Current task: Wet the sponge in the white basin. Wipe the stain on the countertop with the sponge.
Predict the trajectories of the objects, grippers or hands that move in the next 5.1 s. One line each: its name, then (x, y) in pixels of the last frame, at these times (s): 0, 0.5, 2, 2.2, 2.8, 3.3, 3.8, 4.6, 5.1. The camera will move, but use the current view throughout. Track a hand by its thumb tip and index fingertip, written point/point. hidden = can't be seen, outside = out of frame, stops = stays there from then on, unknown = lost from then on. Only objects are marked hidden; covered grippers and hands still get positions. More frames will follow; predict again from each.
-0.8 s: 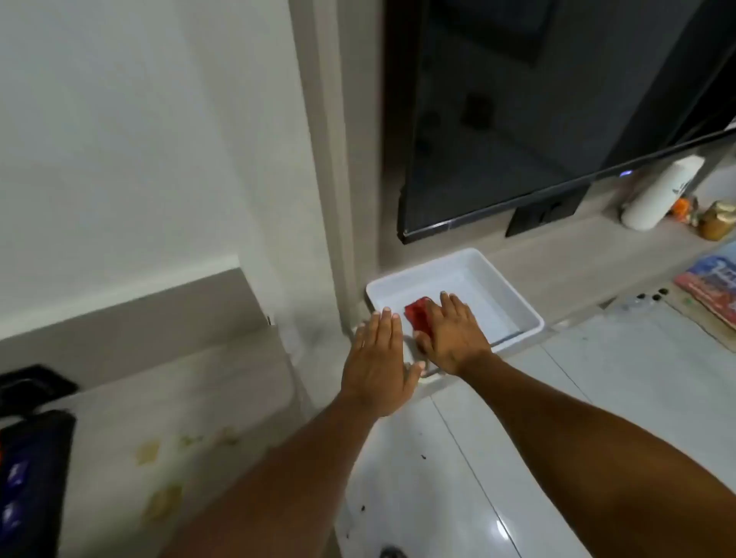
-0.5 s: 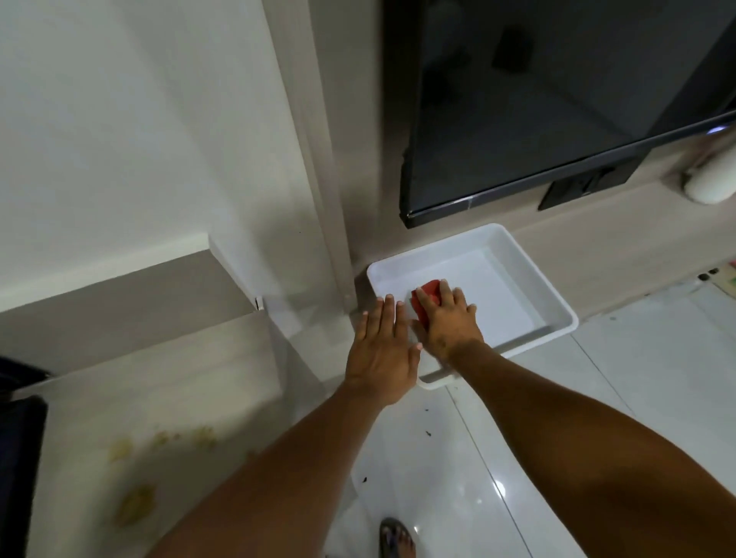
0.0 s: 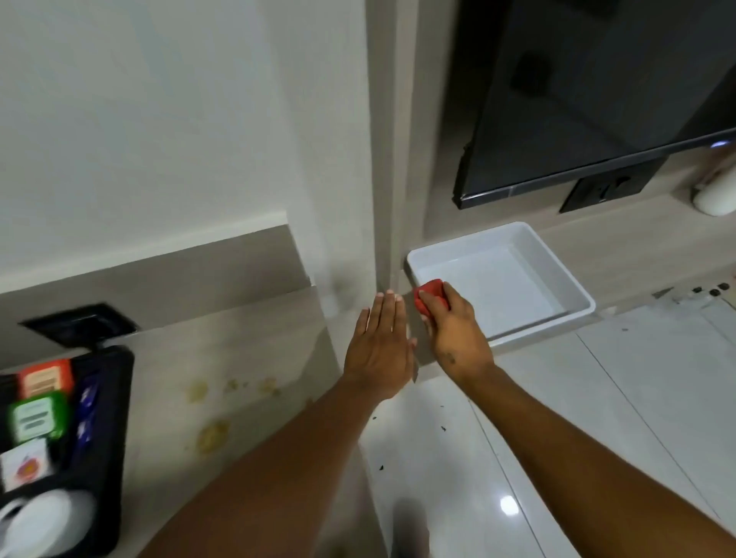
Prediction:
red sponge: (430, 296) (291, 556) (244, 386) (230, 335) (157, 359) (185, 369) (232, 404) (253, 404) (290, 493)
left hand: (412, 337)/(397, 297) outside/(174, 529) outside/(164, 522) outside/(163, 524) outside/(163, 523) outside/(163, 523) outside/(147, 525) outside/(137, 540) outside/(139, 549)
right hand: (427, 315)/(424, 289) outside/(296, 531) (248, 406)/(247, 389) (227, 348)/(232, 329) (160, 373)/(154, 366) (185, 386)/(185, 375) (232, 425)/(233, 416) (238, 415)/(246, 404) (275, 509)/(294, 482)

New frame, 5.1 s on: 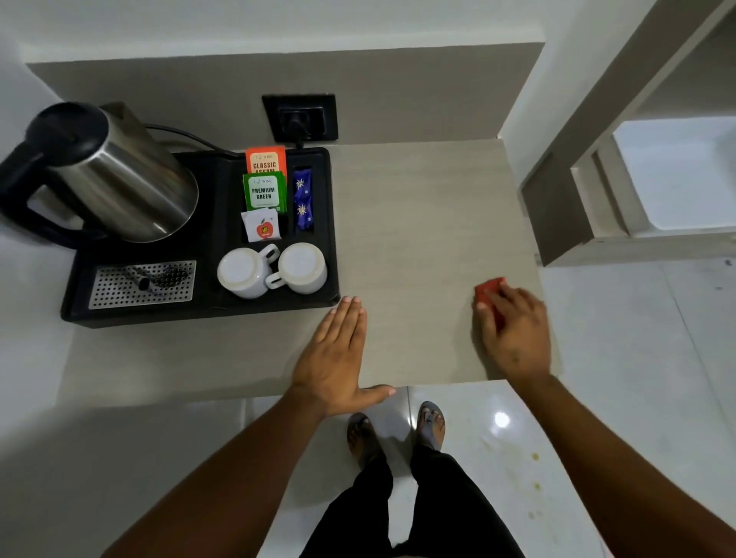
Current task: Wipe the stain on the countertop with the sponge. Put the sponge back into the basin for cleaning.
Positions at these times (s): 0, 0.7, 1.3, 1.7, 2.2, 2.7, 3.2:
red sponge: (491, 298) (522, 305) (480, 146) (368, 206) (436, 298) (540, 276) (551, 289)
left hand: (394, 386)/(359, 309) (396, 386)/(359, 311) (393, 382)/(361, 310) (391, 383)/(357, 307) (369, 402)/(329, 328) (405, 372)/(369, 291) (464, 351)/(430, 287)
right hand: (485, 304)/(487, 294) (513, 314)/(516, 305) (471, 147)/(474, 153) (356, 220)/(360, 206) (416, 311)/(425, 295) (522, 287)/(532, 276) (536, 300)/(543, 287)

